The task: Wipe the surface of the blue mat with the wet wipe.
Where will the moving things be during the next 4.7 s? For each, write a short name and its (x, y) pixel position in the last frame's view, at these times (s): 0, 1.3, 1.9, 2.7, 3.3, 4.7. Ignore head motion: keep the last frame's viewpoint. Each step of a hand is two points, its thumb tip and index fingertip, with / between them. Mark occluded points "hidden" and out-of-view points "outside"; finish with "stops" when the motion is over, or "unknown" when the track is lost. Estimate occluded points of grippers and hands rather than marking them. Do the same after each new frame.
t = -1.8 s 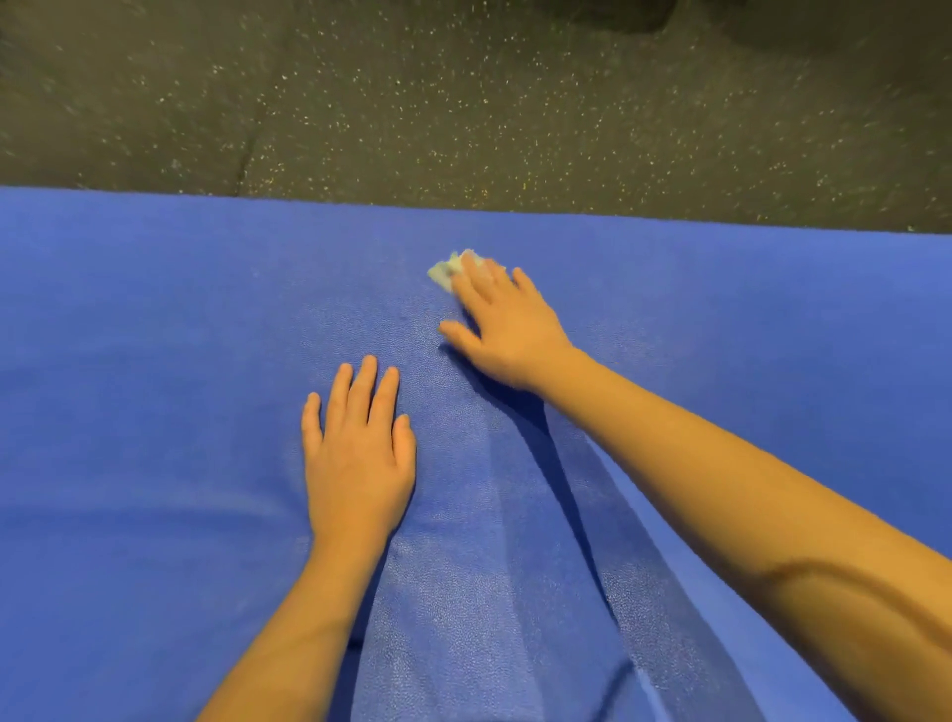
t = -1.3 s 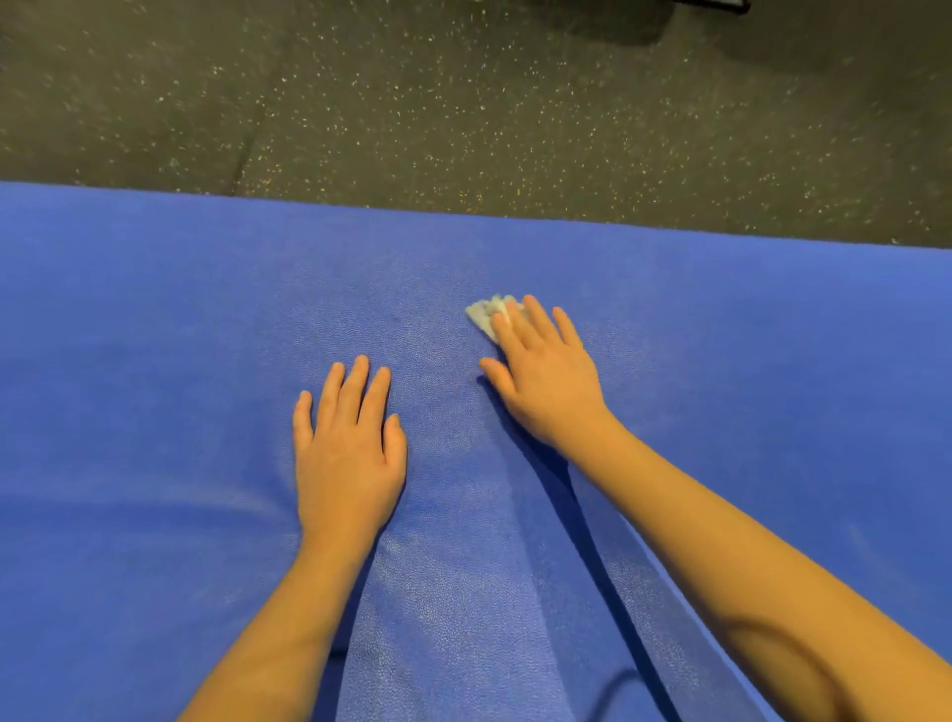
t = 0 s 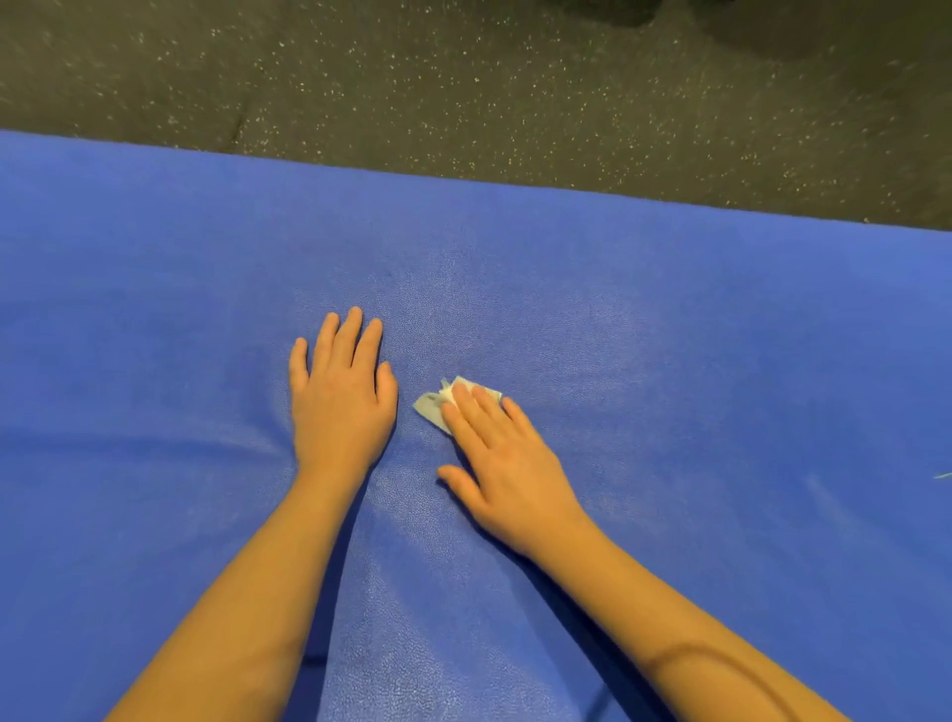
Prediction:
white wet wipe: (448, 400) (437, 562) (471, 616) outside outside outside
blue exercise mat: (550, 439) (550, 439) (550, 439) (550, 439) (550, 439) (700, 477)
left hand: (378, 362)/(368, 327) (330, 591)/(332, 524) (306, 635)/(305, 564) (297, 689)/(303, 605) outside outside
right hand: (443, 463)/(451, 400) (410, 627)/(415, 541) (449, 672)/(449, 588) outside outside outside

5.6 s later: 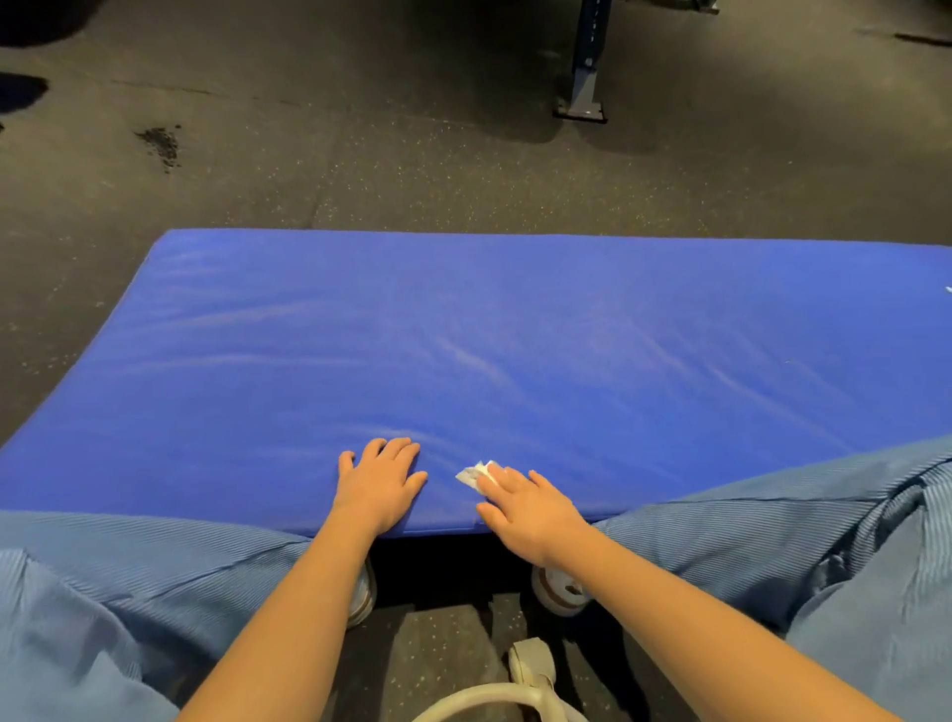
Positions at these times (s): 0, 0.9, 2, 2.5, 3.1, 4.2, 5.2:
white wet wipe: (478, 475) (486, 410) (488, 364) (441, 379) (482, 331) (484, 292) (473, 269)
left hand: (421, 466)/(416, 446) (410, 453)/(404, 430) (413, 431)/(405, 409) (413, 411)/(404, 397) (411, 387)/(405, 388) (406, 324)/(396, 315) (405, 326)/(393, 312)
right hand: (481, 498)/(478, 468) (468, 428)/(478, 404) (479, 384)/(487, 364) (442, 407)/(439, 373) (464, 352)/(475, 332) (488, 301)/(490, 309) (479, 273)/(480, 278)

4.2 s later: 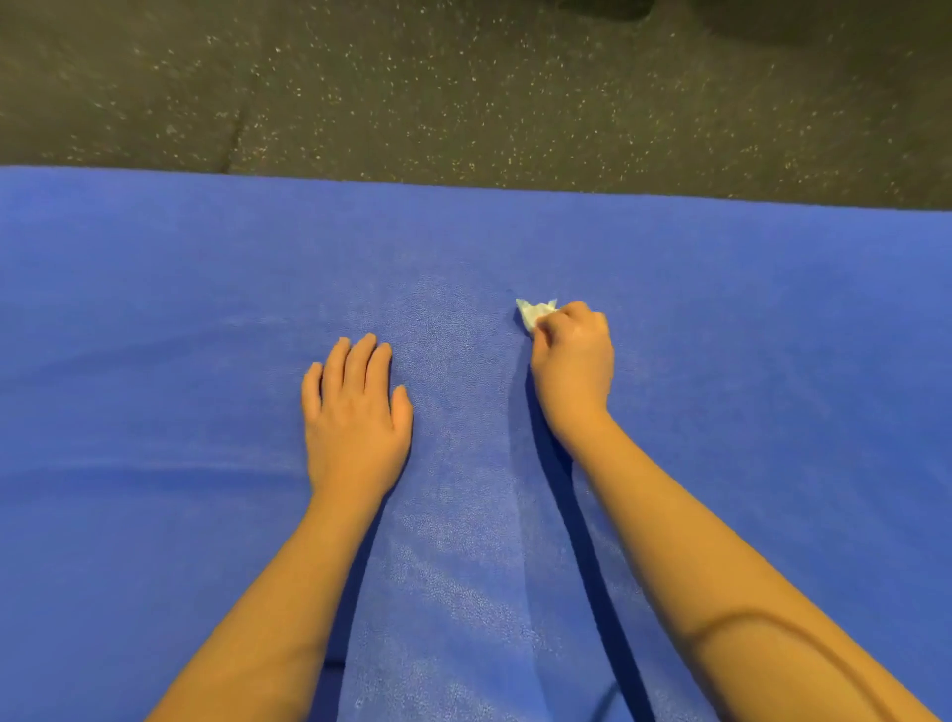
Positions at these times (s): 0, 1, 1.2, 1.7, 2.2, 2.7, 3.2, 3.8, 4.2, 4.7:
white wet wipe: (535, 313) (517, 266) (502, 240) (480, 210) (466, 199) (420, 279) (465, 285) (448, 385) (469, 399) (442, 457)
left hand: (393, 383)/(377, 354) (391, 384)/(370, 348) (390, 387)/(369, 350) (388, 387)/(370, 350) (390, 386)/(372, 350) (390, 385)/(373, 351) (389, 385)/(372, 351) (389, 385)/(373, 353) (392, 386)/(378, 357) (355, 470)/(332, 414)
right hand: (543, 330)/(545, 346) (527, 275)/(527, 282) (514, 247)/(515, 260) (502, 219)/(498, 225) (489, 213)/(484, 207) (441, 277)/(428, 265) (483, 295)/(468, 302) (465, 395)/(451, 362) (482, 408)/(479, 409) (458, 469)/(449, 476)

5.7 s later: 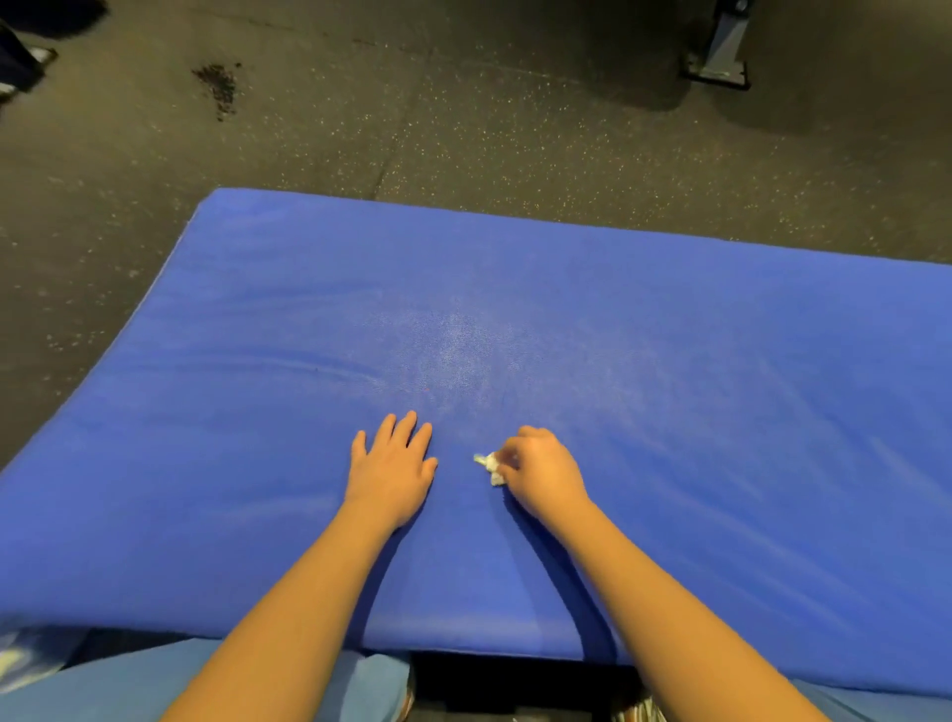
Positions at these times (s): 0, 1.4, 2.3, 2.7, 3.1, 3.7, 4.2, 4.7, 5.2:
white wet wipe: (491, 467) (485, 607) (515, 507) (603, 516) (666, 614) (565, 636) (586, 557) (605, 511) (570, 484)
blue exercise mat: (588, 417) (588, 417) (629, 365) (676, 372) (709, 417) (683, 440) stops
left hand: (430, 451)/(426, 414) (400, 632)/(403, 536) (287, 527)/(325, 463) (390, 535)/(414, 475) (458, 616)/(458, 557) (487, 615)/(455, 571) (479, 583)/(471, 526) (476, 542)/(465, 516) (484, 517)/(477, 484)
right hand: (496, 464)/(502, 472) (480, 712)/(497, 644) (565, 543)/(545, 512) (655, 552)/(627, 511) (703, 653)/(693, 642) (572, 636)/(586, 639) (586, 550)/(603, 563) (612, 504)/(624, 529) (575, 479)/(586, 513)

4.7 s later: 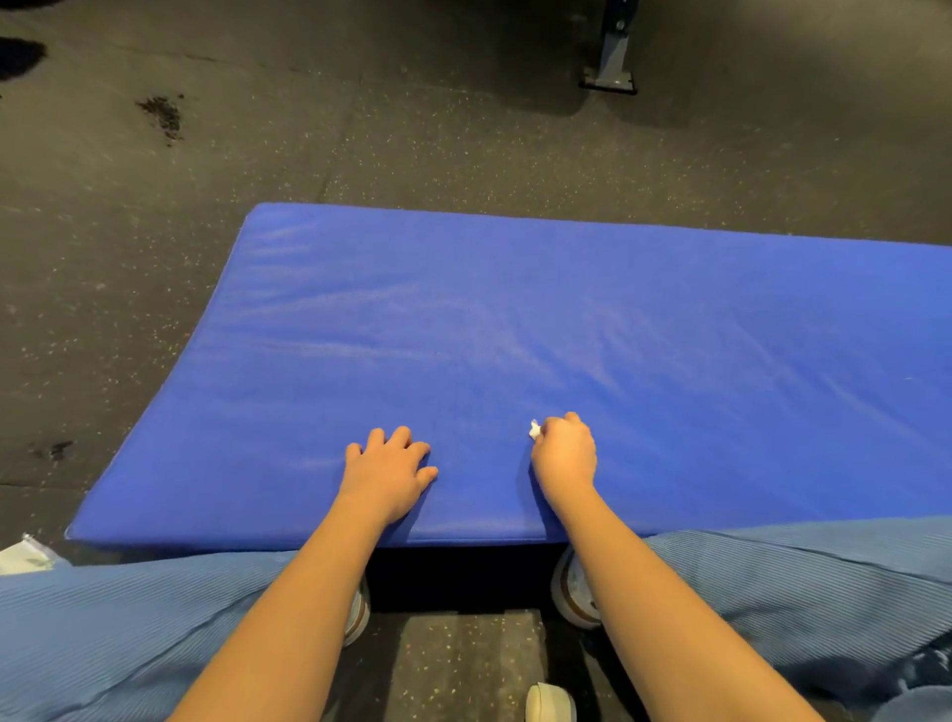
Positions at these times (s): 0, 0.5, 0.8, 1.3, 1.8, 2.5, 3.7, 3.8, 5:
white wet wipe: (535, 430) (506, 415) (524, 393) (507, 364) (465, 372) (495, 306) (518, 251) (506, 249) (435, 225)
left hand: (431, 461)/(422, 448) (437, 442)/(432, 426) (438, 392)/(434, 378) (438, 404)/(429, 395) (433, 375)/(427, 383) (428, 346)/(417, 333) (423, 311)/(414, 300) stops
right hand: (539, 423)/(552, 443) (510, 410)/(521, 436) (527, 389)/(540, 411) (510, 364)/(513, 381) (475, 383)/(475, 384) (499, 311)/(501, 320) (522, 252)/(523, 263) (509, 256)/(505, 261) (447, 228)/(447, 235)

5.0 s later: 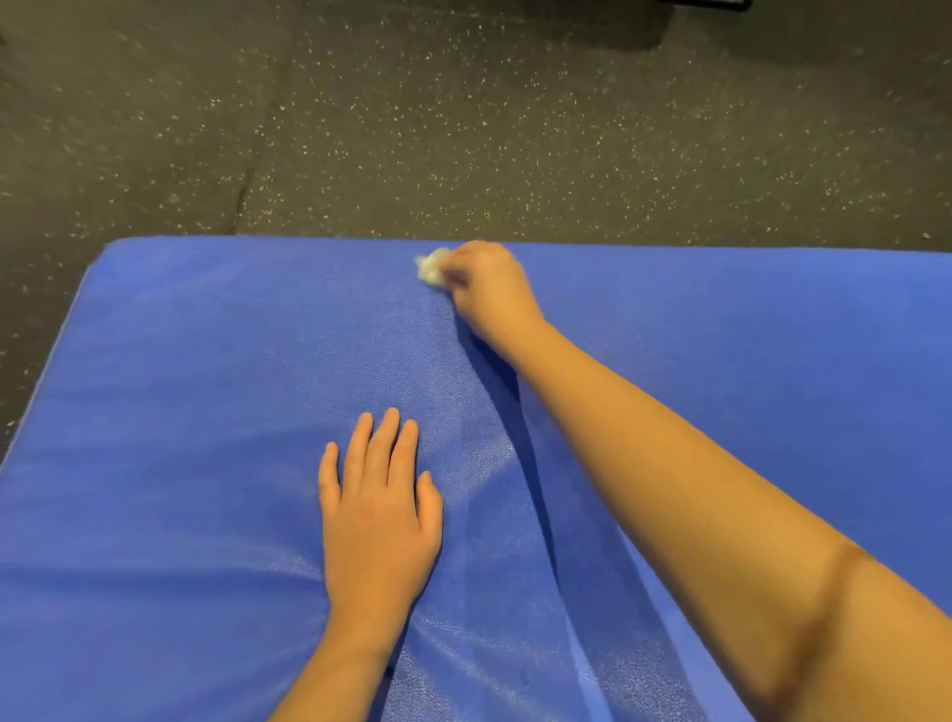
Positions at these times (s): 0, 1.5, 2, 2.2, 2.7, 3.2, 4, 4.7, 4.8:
white wet wipe: (434, 268) (483, 405) (485, 369) (400, 431) (461, 432) (422, 566) (406, 716) outside outside
left hand: (414, 473)/(402, 430) (414, 475)/(401, 442) (349, 511)/(329, 463) (347, 508)/(328, 462) (343, 507)/(327, 463) (345, 508)/(332, 466) outside/(306, 666) outside outside
right hand: (457, 275)/(458, 284) (503, 415)/(503, 415) (494, 379)/(500, 391) (420, 439)/(408, 435) (481, 441)/(470, 441) (435, 575)/(440, 582) (411, 713)/(432, 711) outside outside

